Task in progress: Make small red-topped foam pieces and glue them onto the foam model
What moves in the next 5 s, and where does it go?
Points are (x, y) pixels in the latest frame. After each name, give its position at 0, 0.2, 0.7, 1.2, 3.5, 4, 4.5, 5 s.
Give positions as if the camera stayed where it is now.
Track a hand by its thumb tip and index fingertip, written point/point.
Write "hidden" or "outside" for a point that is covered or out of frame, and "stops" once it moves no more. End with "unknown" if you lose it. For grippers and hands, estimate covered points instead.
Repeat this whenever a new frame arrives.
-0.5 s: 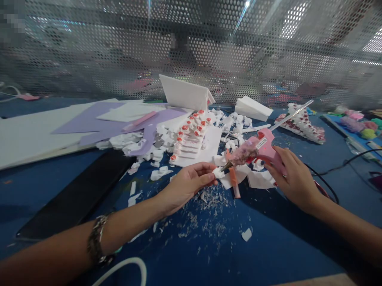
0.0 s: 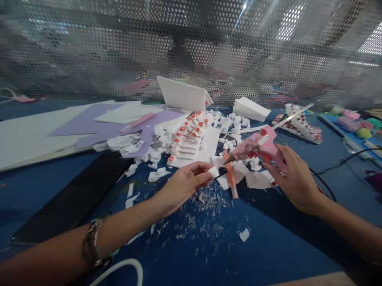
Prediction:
pink hot glue gun: (260, 145) (266, 143) (272, 141) (270, 142) (263, 149) (267, 147) stops
small white foam piece: (214, 172) (207, 164) (176, 157) (176, 158) (176, 153) stops
left hand: (213, 174)/(212, 171) (205, 162)/(205, 160) (177, 162)/(178, 159) (178, 163)/(179, 161) (177, 160)/(175, 162) (175, 156)/(178, 150) (174, 160)/(177, 161) (170, 161)/(175, 162)
right hand: (265, 164)/(270, 147) (268, 162)/(274, 146) (273, 161)/(281, 143) (272, 162)/(279, 143) (265, 165)/(269, 149) (268, 158)/(273, 146) stops

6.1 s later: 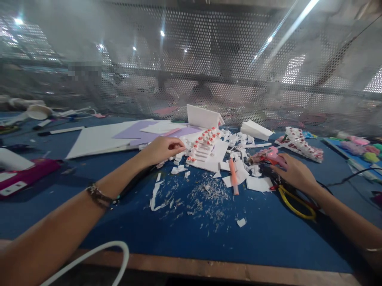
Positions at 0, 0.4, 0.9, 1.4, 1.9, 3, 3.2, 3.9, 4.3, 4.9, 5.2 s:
pink hot glue gun: (268, 156) (275, 153) (292, 156) (289, 162) (309, 186) stops
white foam strip: (235, 177) (235, 177) (235, 177) (235, 177) (241, 174) (244, 170) (246, 168) (254, 160) (241, 161) (229, 169) (232, 165)
left hand: (185, 150)/(185, 150) (186, 155)/(187, 157) (185, 153)/(186, 154) (194, 171)/(196, 170) (233, 187)/(236, 188) (239, 197)/(241, 195) (240, 196)/(243, 193) (233, 196)/(233, 197) (231, 194)/(227, 194) (234, 167)/(234, 159) (231, 168)/(229, 151)
right hand: (272, 165)/(277, 157) (278, 162)/(284, 156) (290, 160)/(300, 157) (283, 154)/(289, 152) (242, 173)/(244, 167) (250, 166)/(246, 160) (252, 163)/(249, 157) (264, 150)/(266, 152) (253, 158)/(256, 154) (241, 173)/(239, 167) (244, 168)/(240, 163)

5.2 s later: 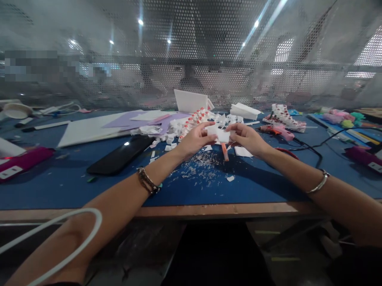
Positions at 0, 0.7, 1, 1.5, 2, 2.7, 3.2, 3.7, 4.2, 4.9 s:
white foam strip: (218, 133) (221, 144) (236, 120) (219, 126) (218, 137) (220, 138) stops
left hand: (218, 136)/(216, 124) (224, 140)/(214, 144) (215, 139)/(218, 136) (212, 129)/(211, 132) (218, 131)/(219, 135) (220, 134)/(218, 135) (222, 135)/(222, 136) (222, 137)/(222, 135) stops
right hand: (230, 136)/(227, 132) (226, 138)/(228, 139) (247, 115)/(246, 115) (236, 131)/(233, 125) (227, 142)/(222, 141) (226, 141)/(220, 140) (224, 140)/(224, 141) (225, 140)/(227, 139) (225, 140)/(227, 140) (225, 143)/(229, 142)

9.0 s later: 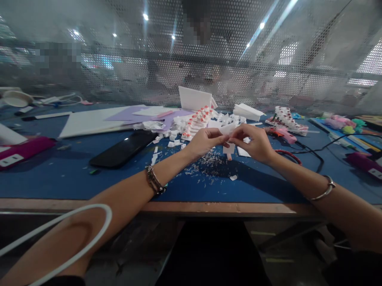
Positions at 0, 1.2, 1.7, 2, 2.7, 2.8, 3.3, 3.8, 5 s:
white foam strip: (229, 137) (228, 134) (228, 139) (228, 132) (228, 127) (228, 127) (228, 148) stops
left hand: (230, 138)/(228, 141) (228, 136)/(221, 129) (227, 135)/(223, 127) (228, 135)/(222, 126) (230, 137)/(221, 124) (230, 137)/(220, 126) (229, 141)/(227, 137) (229, 134)/(228, 135) (228, 139)/(229, 140)
right hand: (230, 140)/(232, 140) (232, 139)/(229, 139) (231, 139)/(229, 140) (231, 139)/(230, 139) (232, 136)/(235, 133) (232, 136)/(235, 132) (228, 138)/(235, 136) (231, 135)/(230, 133) (233, 140)/(227, 140)

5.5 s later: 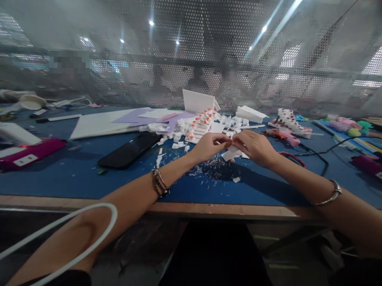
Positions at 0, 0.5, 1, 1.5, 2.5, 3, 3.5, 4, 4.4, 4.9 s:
left hand: (233, 144)/(232, 145) (232, 142)/(234, 143) (232, 139)/(233, 139) (231, 138)/(232, 139) (231, 136)/(232, 136) (233, 138)/(232, 139) (233, 139)/(233, 140) (232, 141)/(234, 143) (163, 141)/(161, 123) unknown
right hand: (234, 142)/(233, 144) (234, 140)/(237, 142) (237, 136)/(235, 133) (236, 139)/(232, 136) (235, 137)/(239, 138) (234, 139)/(234, 137) (235, 140)/(233, 141) (235, 143)/(233, 142) (235, 141)/(234, 143) (233, 145)/(231, 146)

